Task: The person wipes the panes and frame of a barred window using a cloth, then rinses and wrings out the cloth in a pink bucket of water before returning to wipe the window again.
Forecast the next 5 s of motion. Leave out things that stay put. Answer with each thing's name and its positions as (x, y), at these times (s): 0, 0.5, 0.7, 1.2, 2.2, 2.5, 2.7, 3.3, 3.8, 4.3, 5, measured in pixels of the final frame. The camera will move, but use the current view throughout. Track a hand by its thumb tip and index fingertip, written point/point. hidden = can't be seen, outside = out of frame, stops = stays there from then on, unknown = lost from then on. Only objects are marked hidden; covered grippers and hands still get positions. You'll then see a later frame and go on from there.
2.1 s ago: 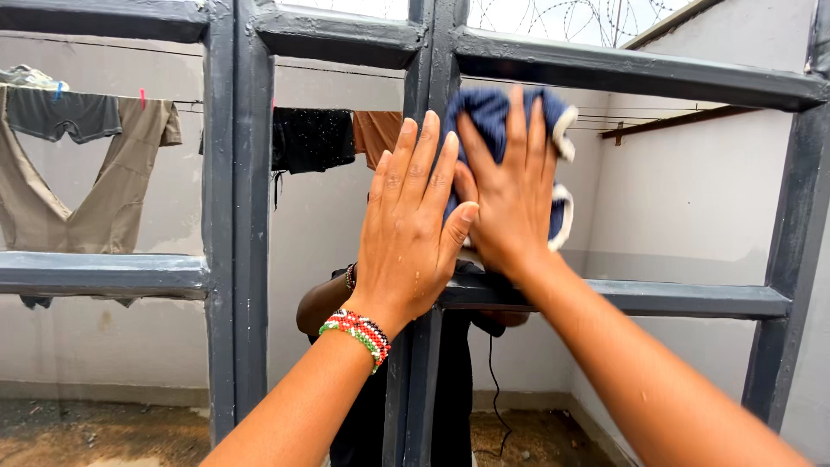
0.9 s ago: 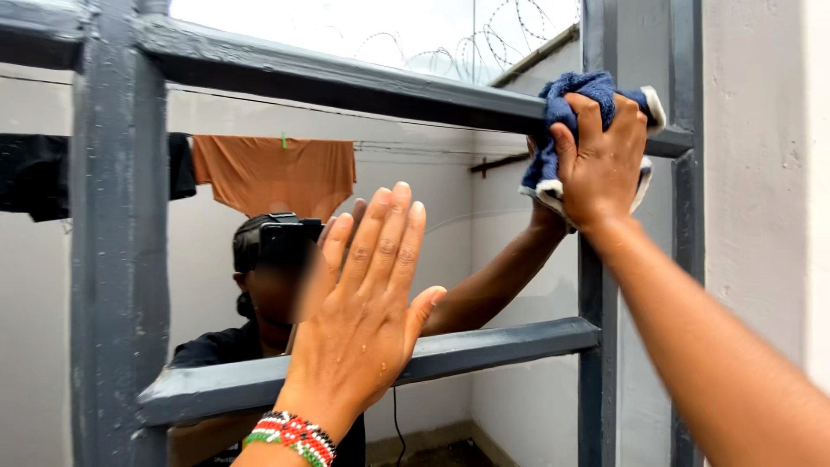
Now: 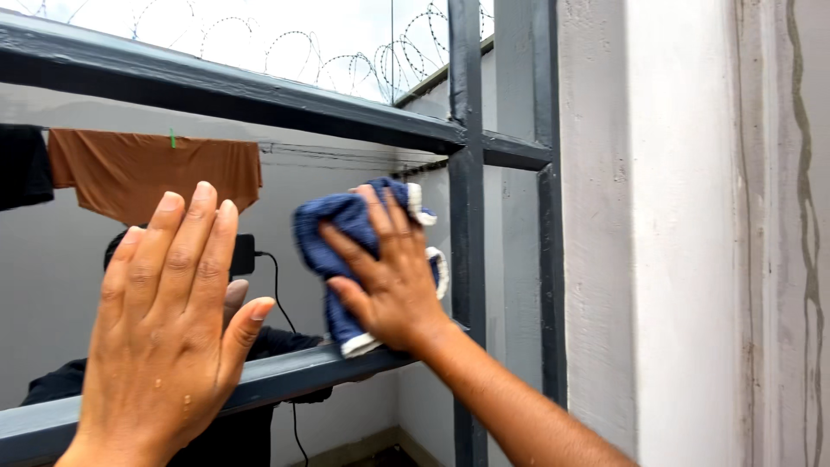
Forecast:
blue cloth with white trim: (366, 259) (451, 158) (457, 178) (489, 273) (521, 165) (531, 166) (531, 195) (539, 391) outside outside (534, 459)
left hand: (270, 307)/(227, 213) (288, 309)/(261, 225) (332, 303)/(312, 228) (487, 303)/(472, 239) (504, 318)/(470, 241) (505, 319)/(470, 245) (503, 322)/(471, 249) outside/(486, 418) outside outside outside/(529, 462)
right hand: (331, 279)/(324, 224) (432, 146)/(449, 109) (440, 176)/(454, 131) (461, 295)/(475, 255) (497, 163)/(509, 131) (512, 151)/(528, 131) (508, 186)/(533, 160) (518, 389)/(542, 358) outside/(520, 448) outside/(528, 466) outside/(534, 459)

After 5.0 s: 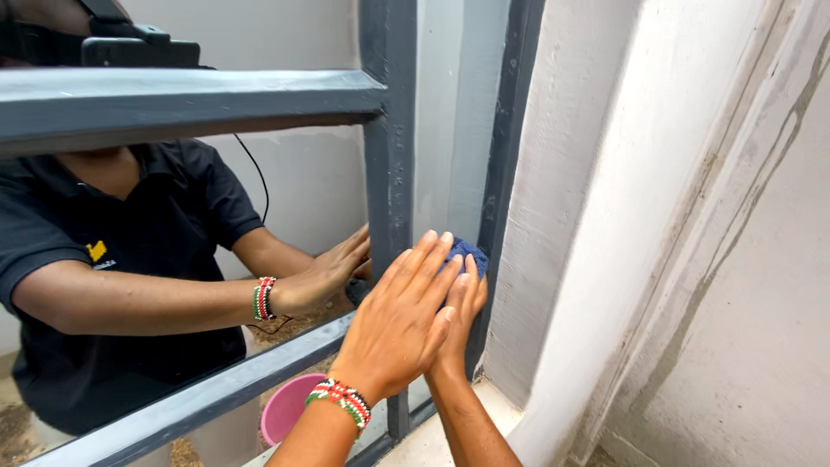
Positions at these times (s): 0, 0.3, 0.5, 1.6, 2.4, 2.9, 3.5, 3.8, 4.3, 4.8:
blue cloth with white trim: (464, 259) (462, 324) (447, 378) (409, 418) outside outside (368, 363) (375, 402) (340, 385) (310, 389)
left hand: (446, 313)/(451, 259) (455, 315)/(468, 264) (456, 314)/(468, 262) (464, 324)/(456, 263) outside/(262, 439) outside/(290, 455) outside outside outside outside
right hand: (448, 281)/(466, 260) (405, 343)/(449, 324) (429, 379)/(461, 371) (422, 394)/(428, 382) (327, 464)/(358, 413) outside/(298, 434) (379, 381)/(367, 359) (393, 428)/(378, 414) (357, 412)/(346, 397) (327, 412)/(304, 400)

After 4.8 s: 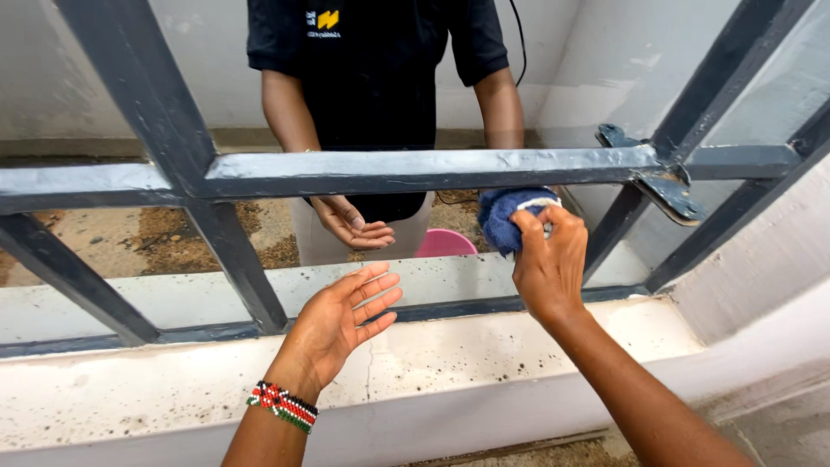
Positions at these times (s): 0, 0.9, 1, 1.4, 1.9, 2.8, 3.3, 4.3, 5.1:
blue cloth with white trim: (519, 218) (405, 299) (412, 262) (378, 278) (342, 269) (303, 318) (280, 241) (477, 230) (432, 218)
left hand: (359, 269)/(384, 270) (225, 275)/(271, 270) (217, 276)/(264, 269) (182, 283)/(234, 276) (162, 284)/(217, 274) (175, 286)/(229, 281) (233, 282)/(276, 281) (337, 259)/(364, 257) (248, 248)/(286, 241)
right hand: (523, 245)/(513, 224) (414, 308)/(406, 305) (414, 278)/(413, 275) (387, 289)/(380, 285) (346, 285)/(336, 278) (317, 327)/(297, 323) (312, 248)/(279, 218) (498, 233)/(499, 207) (396, 232)/(433, 211)

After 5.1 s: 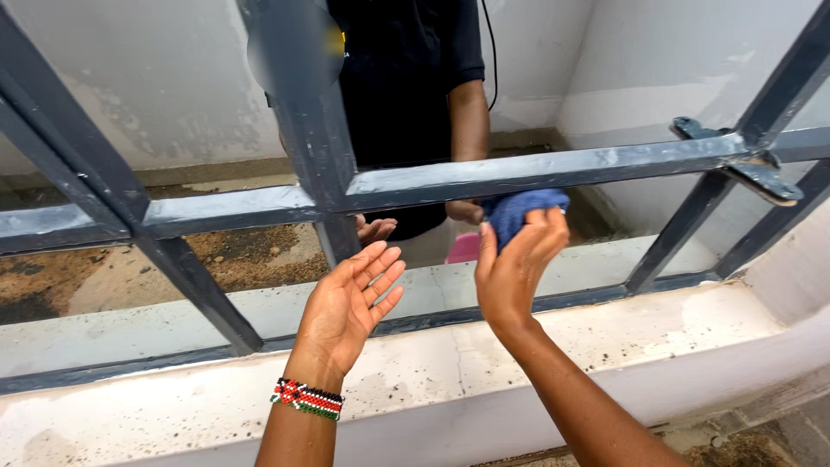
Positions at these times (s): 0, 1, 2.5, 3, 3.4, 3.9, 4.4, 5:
blue cloth with white trim: (521, 215) (405, 275) (553, 269) (507, 264) (595, 255) (589, 203) (444, 236) (276, 115)
left hand: (361, 255)/(386, 246) (350, 266)/(379, 260) (408, 256)/(420, 248) (419, 256)/(435, 250) (428, 257)/(437, 272) (387, 259)/(410, 258) (357, 252)/(371, 247) (150, 250)/(190, 232)
right hand: (486, 231)/(523, 208) (418, 298)/(402, 283) (552, 283)/(577, 255) (499, 263)/(538, 265) (591, 239)/(628, 255) (559, 214)/(610, 195) (446, 242)/(446, 206) (234, 199)/(230, 139)

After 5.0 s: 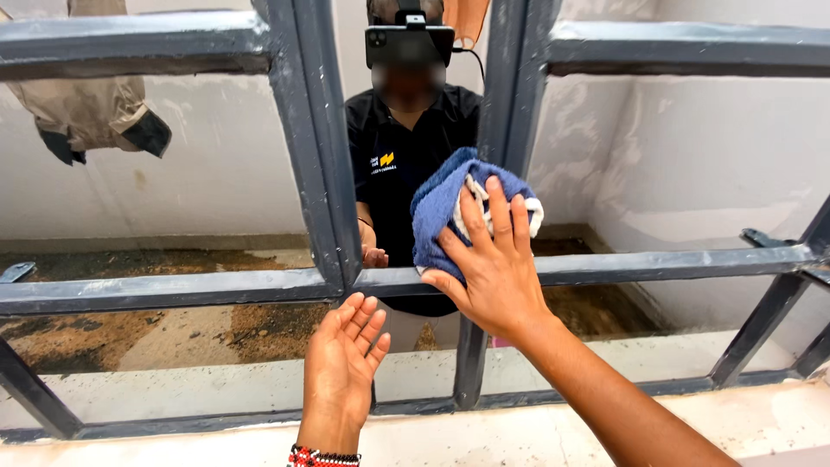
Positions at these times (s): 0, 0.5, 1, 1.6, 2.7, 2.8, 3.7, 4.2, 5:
blue cloth with white trim: (473, 218) (439, 325) (433, 331) (408, 385) (440, 387) (447, 390) (502, 425) (466, 428) (322, 337)
left hand: (345, 309)/(363, 298) (317, 359)/(337, 347) (311, 377)/(332, 363) (282, 394)/(302, 380) (315, 409)/(333, 397) (339, 403)/(358, 394) (499, 427)/(503, 408) (425, 418)/(409, 383) (232, 380)/(262, 382)
right hand: (430, 274)/(439, 232) (455, 360)/(436, 340) (431, 354)/(429, 328) (431, 410)/(403, 398) (462, 404)/(436, 388) (461, 386)/(441, 362) (528, 386)/(471, 389) (482, 406)/(464, 397) (325, 369)/(305, 346)

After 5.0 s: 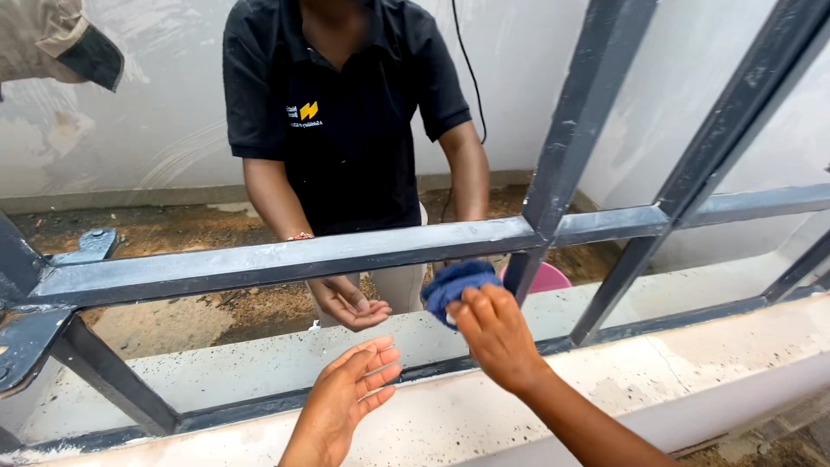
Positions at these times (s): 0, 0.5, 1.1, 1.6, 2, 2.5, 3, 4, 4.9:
blue cloth with white trim: (463, 293) (440, 285) (383, 289) (313, 301) (254, 320) (191, 379) (375, 326) outside outside
left hand: (365, 347)/(388, 346) (341, 355)/(365, 354) (238, 366)/(272, 359) (187, 402)/(223, 391) (147, 436)/(193, 427) (107, 458)/(145, 430) (173, 447)/(207, 423) outside outside
right hand: (469, 326)/(450, 305) (450, 332)/(430, 322) (397, 313)/(371, 305) (331, 328)/(306, 318) (266, 343)/(226, 335) (215, 398)/(164, 382) (386, 342)/(351, 316) outside outside

